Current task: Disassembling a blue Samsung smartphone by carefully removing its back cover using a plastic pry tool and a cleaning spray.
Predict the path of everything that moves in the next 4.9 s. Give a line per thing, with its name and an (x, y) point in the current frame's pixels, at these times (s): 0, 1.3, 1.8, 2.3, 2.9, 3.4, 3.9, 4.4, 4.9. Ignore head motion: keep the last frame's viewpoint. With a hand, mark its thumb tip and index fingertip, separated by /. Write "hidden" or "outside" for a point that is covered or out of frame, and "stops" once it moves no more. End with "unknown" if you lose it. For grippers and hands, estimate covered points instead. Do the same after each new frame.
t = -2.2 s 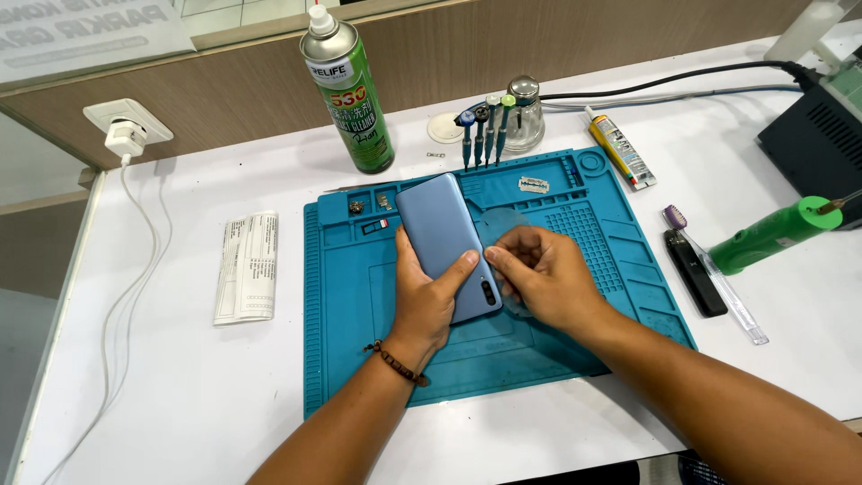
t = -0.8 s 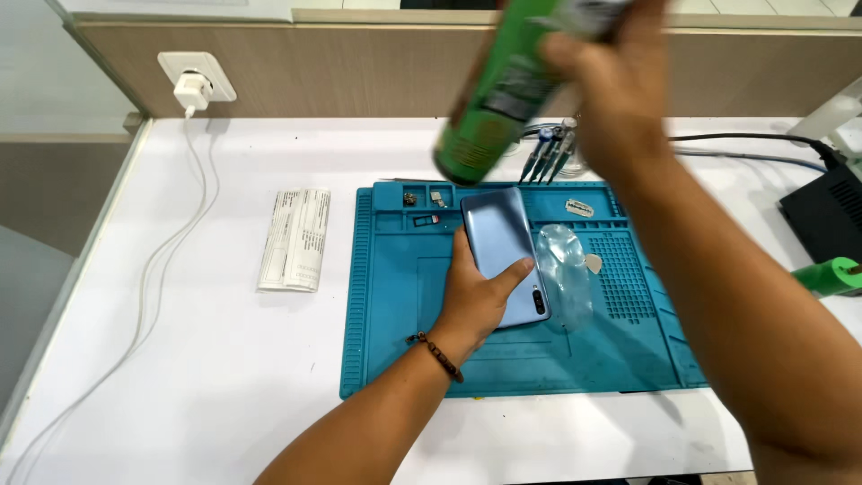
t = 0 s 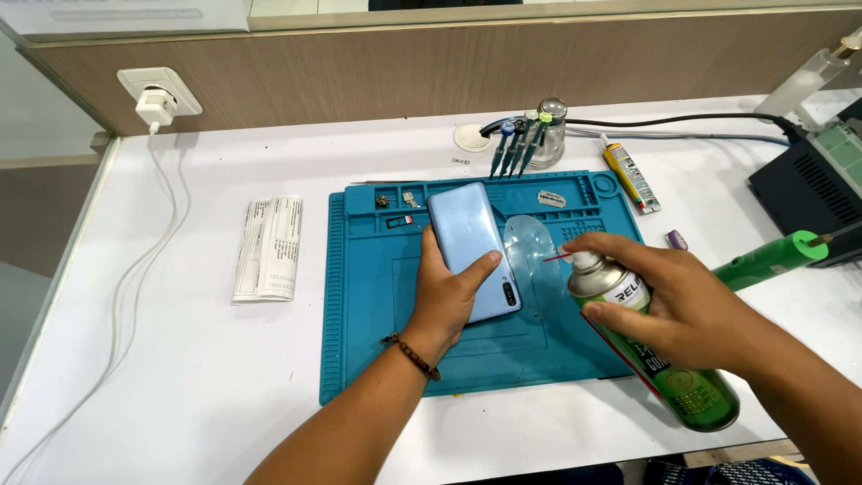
blue Samsung smartphone: (474, 252) (480, 256) (478, 255) (481, 254) (484, 257) (486, 258) stops
blue phone back cover: (474, 252) (480, 256) (478, 255) (481, 254) (484, 257) (486, 258) stops
green cleaner spray can: (651, 344) (391, 99) (397, 94) stops
left hand: (498, 253)/(460, 222) (503, 256)/(465, 223) (501, 255)/(464, 225) (516, 259)/(469, 225) (520, 259)/(472, 224) (522, 263)/(475, 226) (521, 269)/(478, 229) stops
right hand: (592, 308)/(572, 249) (359, 81)/(394, 10) (518, 197)/(543, 134) (515, 269)/(516, 268) (515, 272)/(514, 269) (519, 261)/(516, 261) (521, 256)/(518, 257) stops

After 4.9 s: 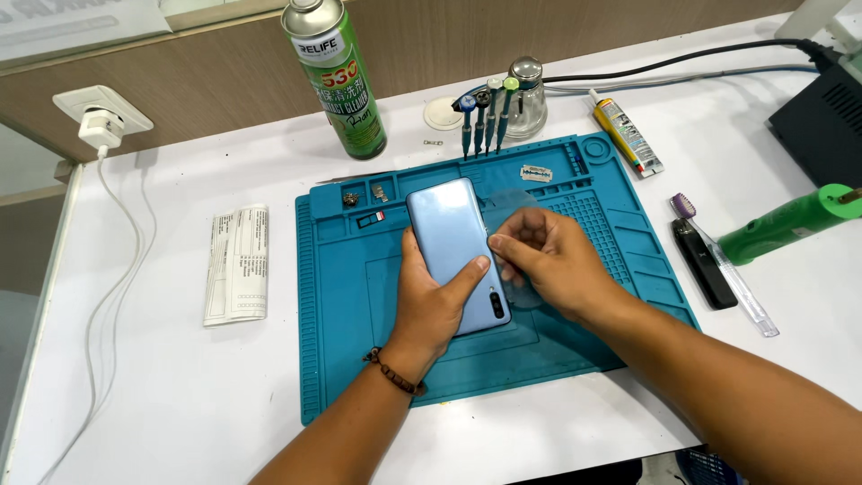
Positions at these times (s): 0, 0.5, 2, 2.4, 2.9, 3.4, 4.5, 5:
blue Samsung smartphone: (458, 256) (466, 257) (469, 282) (484, 294) (477, 299) (477, 301) (476, 304) (462, 296)
blue phone back cover: (458, 256) (466, 257) (469, 282) (484, 294) (477, 299) (477, 301) (478, 304) (517, 306)
clear plastic pry sheet: (517, 247) (524, 238) (518, 236) (536, 209) (535, 223) (531, 221) (526, 218) (585, 188)
left hand: (495, 262)/(448, 222) (501, 268)/(455, 224) (491, 251)/(437, 217) (510, 268)/(461, 226) (506, 273)/(468, 227) (504, 277)/(471, 231) (491, 264)/(478, 235) (408, 222)/(471, 230)
right hand: (494, 243)/(493, 247) (500, 231)/(499, 234) (498, 236)/(497, 241) (512, 212)/(511, 217) (510, 220)/(511, 221) (505, 233)/(509, 226) (504, 241)/(504, 232) (569, 219)/(563, 214)

